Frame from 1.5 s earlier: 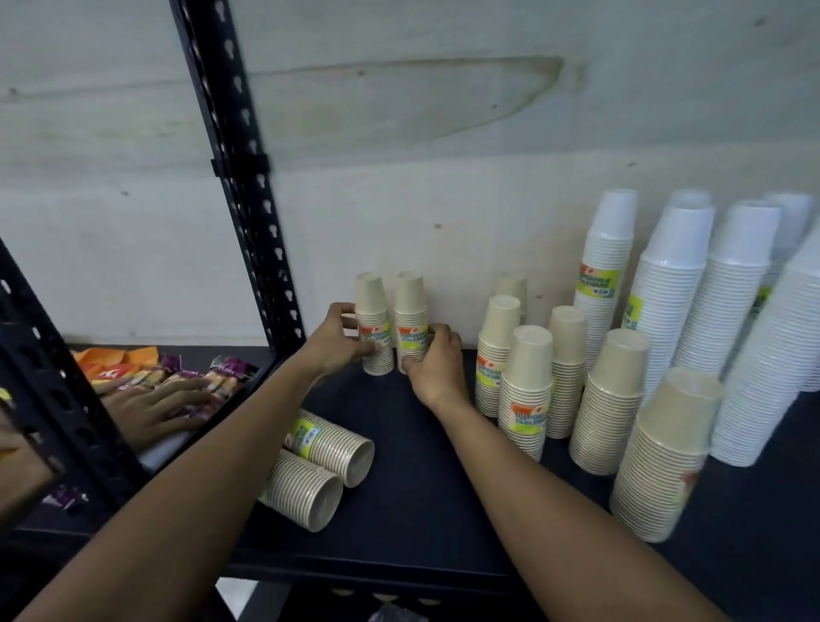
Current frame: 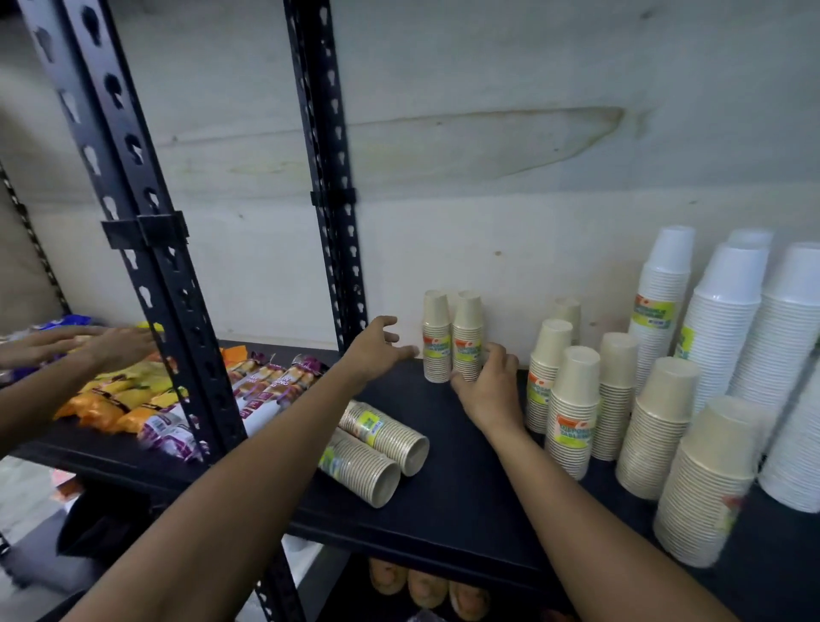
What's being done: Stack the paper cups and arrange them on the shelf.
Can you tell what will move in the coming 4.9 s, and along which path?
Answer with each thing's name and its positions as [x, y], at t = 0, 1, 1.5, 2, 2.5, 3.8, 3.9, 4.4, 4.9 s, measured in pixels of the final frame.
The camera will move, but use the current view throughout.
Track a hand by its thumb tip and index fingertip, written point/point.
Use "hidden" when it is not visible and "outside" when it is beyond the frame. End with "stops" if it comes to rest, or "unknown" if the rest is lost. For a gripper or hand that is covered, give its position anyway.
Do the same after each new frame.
beige paper cup stack: [468, 337] [471, 319] stops
beige paper cup stack: [355, 467] [353, 454] [348, 438] [379, 371] [418, 361] [433, 350] stops
beige paper cup stack: [383, 436] [379, 431] [382, 427] [452, 375] [468, 365] [467, 354] [467, 354] [465, 354] [470, 350]
left hand: [420, 348]/[395, 319] [348, 440]/[303, 438] [355, 434]/[299, 410] [397, 395]/[370, 373] [431, 382]/[412, 349] [443, 391]/[422, 369] stops
right hand: [451, 373]/[481, 350] [383, 444]/[403, 430] [388, 437]/[404, 438] [456, 415]/[464, 377] [465, 399]/[478, 374] [465, 391]/[482, 369] [462, 392]/[480, 369] [458, 394]/[478, 371] [455, 419]/[503, 381]

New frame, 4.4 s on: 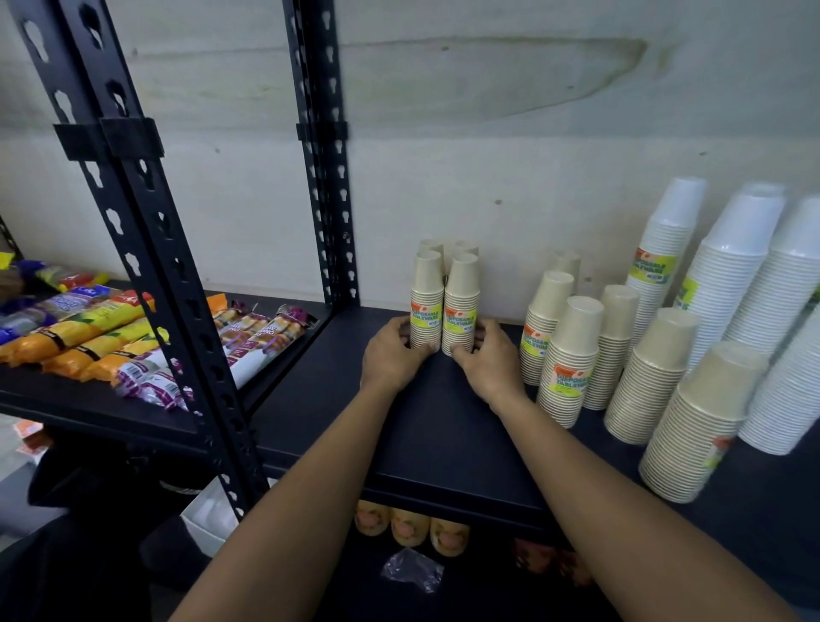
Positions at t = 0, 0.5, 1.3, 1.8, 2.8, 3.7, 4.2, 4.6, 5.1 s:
beige paper cup stack: [427, 303] [428, 302] [431, 281] stops
beige paper cup stack: [460, 305] [472, 292] stops
beige paper cup stack: [569, 362] [569, 362] [574, 364] [571, 362] [436, 316] [415, 323] [418, 321] [419, 322] [433, 318]
beige paper cup stack: [701, 422] [701, 422] [701, 422] [705, 425] [505, 337] [458, 326] [458, 323] [458, 323] [467, 319]
left hand: [437, 343]/[413, 317] [442, 342]/[416, 318] [596, 411]/[539, 357] [590, 401]/[540, 358] [446, 348]/[417, 312] [416, 361]/[401, 324] [419, 361]/[409, 328] [420, 361]/[408, 325] [418, 367]/[405, 367]
right hand: [450, 346]/[471, 323] [450, 368]/[497, 332] [725, 465]/[752, 464] [702, 468]/[731, 411] [487, 369]/[521, 332] [441, 369]/[473, 330] [444, 364]/[472, 337] [443, 364]/[472, 335] [463, 390]/[489, 354]

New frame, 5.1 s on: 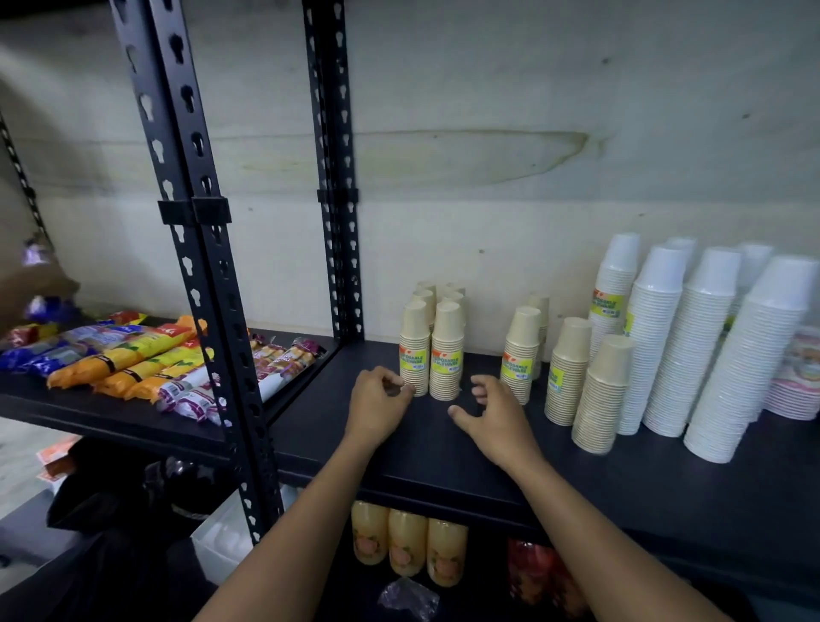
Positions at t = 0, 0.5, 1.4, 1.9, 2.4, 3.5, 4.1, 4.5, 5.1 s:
beige paper cup stack: [519, 355] [519, 355] [521, 355] [497, 356] [404, 364] stops
beige paper cup stack: [602, 394] [602, 394] [605, 391] [563, 383] [462, 372] [449, 375] [441, 369] stops
left hand: [412, 388]/[401, 387] [524, 390]/[505, 361] [531, 385]/[504, 353] [506, 387]/[491, 355] [414, 393]/[388, 361] [409, 406]/[394, 364] [412, 406]/[400, 369] [414, 403]/[397, 372] [413, 398]/[382, 360]
right hand: [450, 407]/[473, 378] [558, 415]/[572, 395] [589, 426]/[613, 394] [547, 418]/[579, 383] [449, 403]/[478, 369] [445, 415]/[462, 375] [427, 403]/[459, 380] [423, 399]/[457, 378] [426, 402]/[468, 370]

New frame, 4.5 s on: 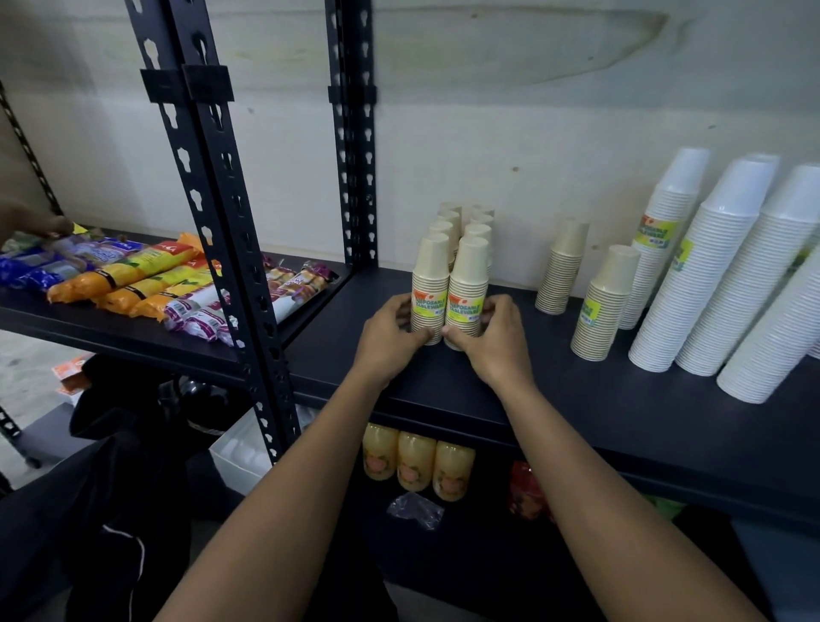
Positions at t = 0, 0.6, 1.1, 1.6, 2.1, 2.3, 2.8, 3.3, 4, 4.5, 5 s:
beige paper cup stack: [429, 290] [429, 290] [450, 260] stops
beige paper cup stack: [466, 294] [467, 295] [486, 261] stops
beige paper cup stack: [561, 267] [561, 267] [561, 267] [561, 267] [561, 262] [564, 256] [538, 287] [424, 311] stops
beige paper cup stack: [603, 303] [603, 303] [603, 303] [610, 294] [603, 299] [609, 298] [614, 292] [480, 315] [467, 316] stops
left hand: [435, 332]/[417, 299] [435, 326]/[401, 286] [536, 324]/[517, 290] [565, 297]/[538, 267] [579, 280]/[544, 262] [586, 272]/[546, 254] [544, 321]/[521, 280] [428, 343]/[414, 303] [421, 353]/[400, 315] [416, 349]/[408, 310] [417, 348]/[409, 309]
right hand: [445, 328]/[482, 307] [449, 331]/[494, 299] [570, 329]/[601, 307] [579, 318]/[634, 291] [584, 319]/[624, 298] [589, 317]/[638, 290] [592, 319]/[639, 291] [470, 340]/[499, 307] [459, 358]/[483, 332] [451, 354]/[474, 330] [459, 354]/[475, 324]

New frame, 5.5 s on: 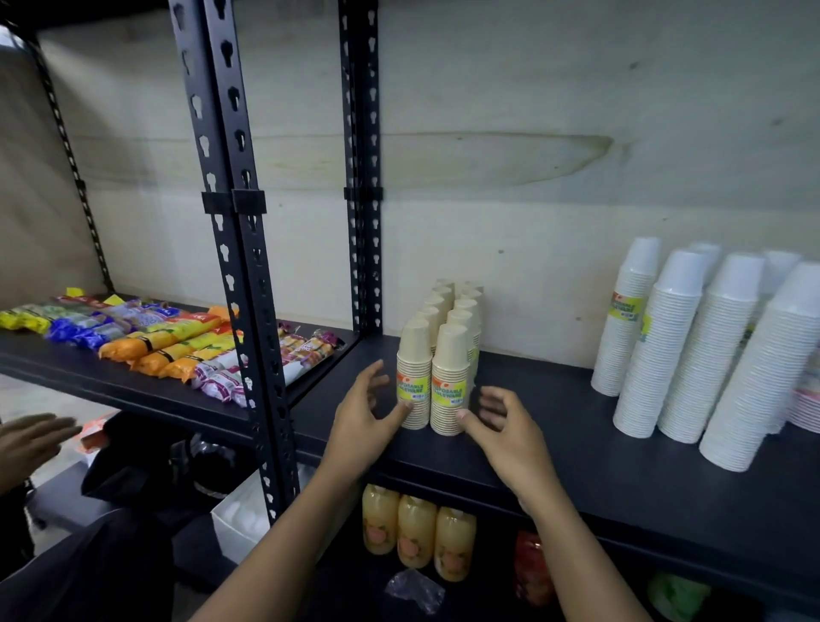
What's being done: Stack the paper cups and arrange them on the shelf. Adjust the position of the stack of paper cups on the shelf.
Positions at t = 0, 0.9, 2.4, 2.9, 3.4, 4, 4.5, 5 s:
tall white cup stack: [657, 344] [657, 344] [547, 329] [553, 328] [541, 326] stops
tall white cup stack: [766, 365] [766, 365] [623, 347] [594, 335] [581, 330] stops
left hand: [411, 404]/[383, 362] [653, 374]/[640, 355] [556, 388]/[531, 354] [557, 390]/[534, 360] [546, 394]/[524, 360] [548, 395]/[524, 363] [544, 396]/[527, 361] [547, 393]/[509, 350]
right hand: [459, 410]/[479, 386] [780, 420]/[810, 400] [593, 406]/[624, 386] [564, 395]/[595, 371] [557, 394]/[583, 373] [556, 393]/[585, 373] [560, 394]/[584, 369] [562, 394]/[590, 373]

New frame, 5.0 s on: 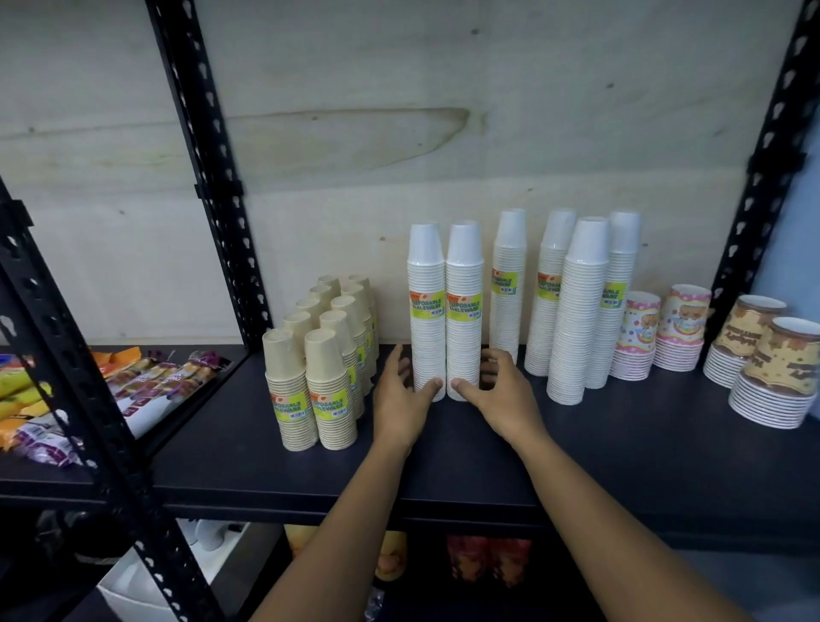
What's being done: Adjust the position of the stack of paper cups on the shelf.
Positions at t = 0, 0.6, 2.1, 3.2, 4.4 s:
tall white cup stack: [578, 310] [578, 310] [516, 335] [428, 337] [426, 324]
tall white cup stack: [612, 300] [612, 300] [585, 325] [480, 337] [469, 323]
left hand: [439, 383]/[399, 344] [530, 380]/[511, 356] [530, 397]/[499, 364] [454, 407]/[410, 384] [429, 401]/[410, 360]
right hand: [453, 382]/[480, 354] [603, 367]/[618, 349] [576, 362]/[593, 340] [457, 408]/[493, 379] [462, 398]/[485, 370]

